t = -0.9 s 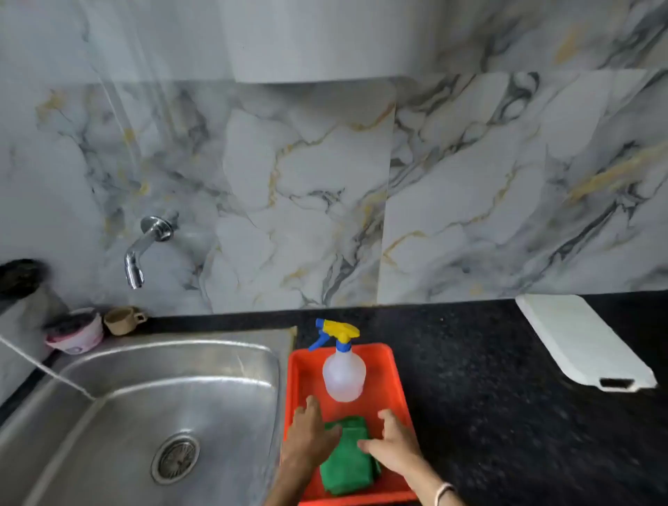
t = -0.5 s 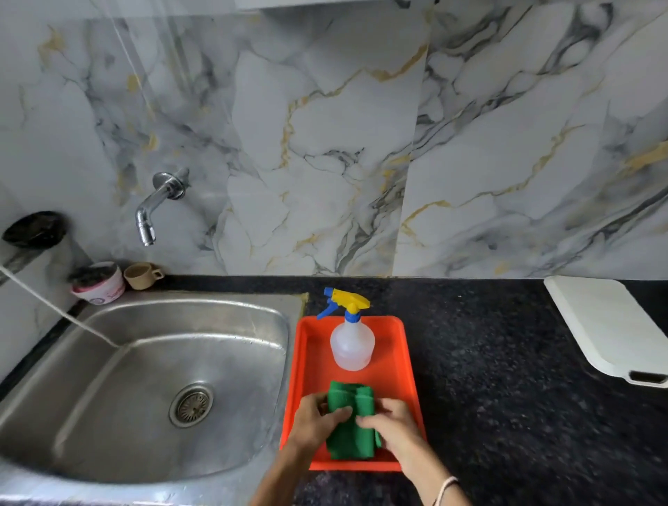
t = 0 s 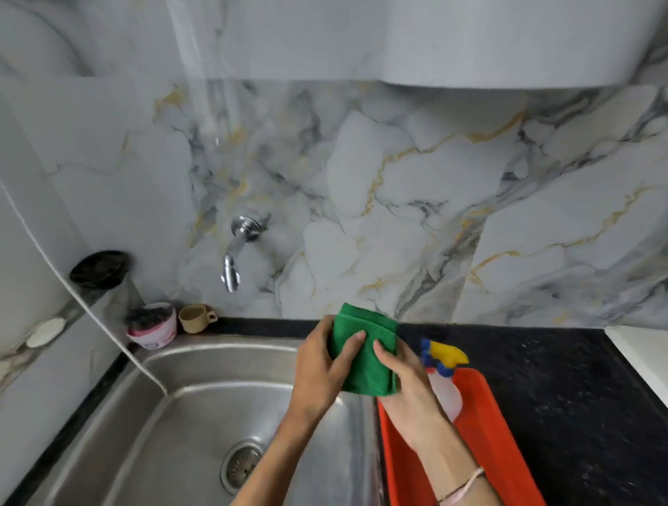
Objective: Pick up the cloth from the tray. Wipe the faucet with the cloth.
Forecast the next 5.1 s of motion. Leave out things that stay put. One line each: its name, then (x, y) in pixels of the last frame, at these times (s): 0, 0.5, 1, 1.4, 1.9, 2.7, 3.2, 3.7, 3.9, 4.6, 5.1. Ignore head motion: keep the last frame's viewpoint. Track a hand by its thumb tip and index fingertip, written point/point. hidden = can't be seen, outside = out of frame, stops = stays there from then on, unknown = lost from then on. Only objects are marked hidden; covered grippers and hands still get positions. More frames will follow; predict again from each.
green cloth: (365, 349) (278, 260) (236, 232) (265, 250) (224, 247) (220, 238) (226, 243) (228, 281) (236, 312) (246, 265) (247, 307)
left hand: (361, 332)/(356, 335) (205, 168)/(198, 139) (211, 166)/(204, 133) stops
right hand: (370, 344)/(361, 329) (275, 263)/(280, 241) (245, 248)/(223, 232) (262, 257)/(261, 241) (229, 248)/(215, 245) (222, 246)/(222, 222) (212, 255)/(229, 239) (222, 288)/(218, 264) (236, 324)/(220, 295) (273, 228)/(225, 252) (268, 266)/(239, 292)

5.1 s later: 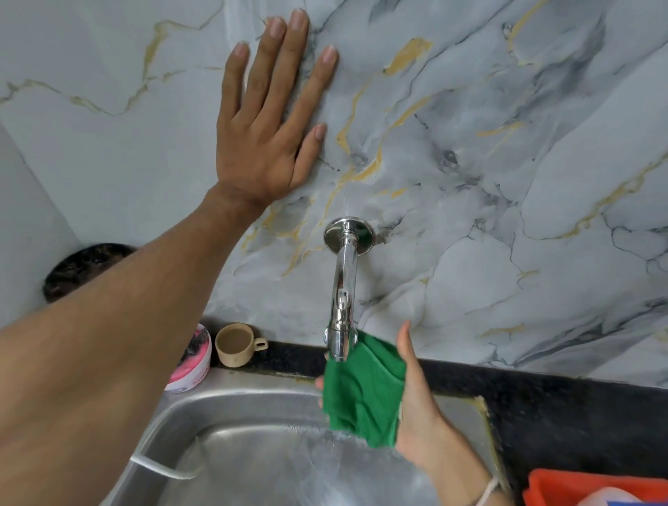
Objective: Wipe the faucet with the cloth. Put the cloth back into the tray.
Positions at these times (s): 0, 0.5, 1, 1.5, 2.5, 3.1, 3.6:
green cloth: (364, 388) (326, 262) (327, 281) (334, 380) (355, 336) outside outside
left hand: (308, 115)/(310, 38) (308, 117)/(310, 41) (308, 117)/(308, 41) (307, 117)/(307, 44) (308, 124)/(310, 50) outside outside
right hand: (406, 318)/(335, 343) (285, 264)/(333, 231) (257, 314)/(318, 243) (333, 388)/(313, 343) (404, 264)/(303, 300) outside outside

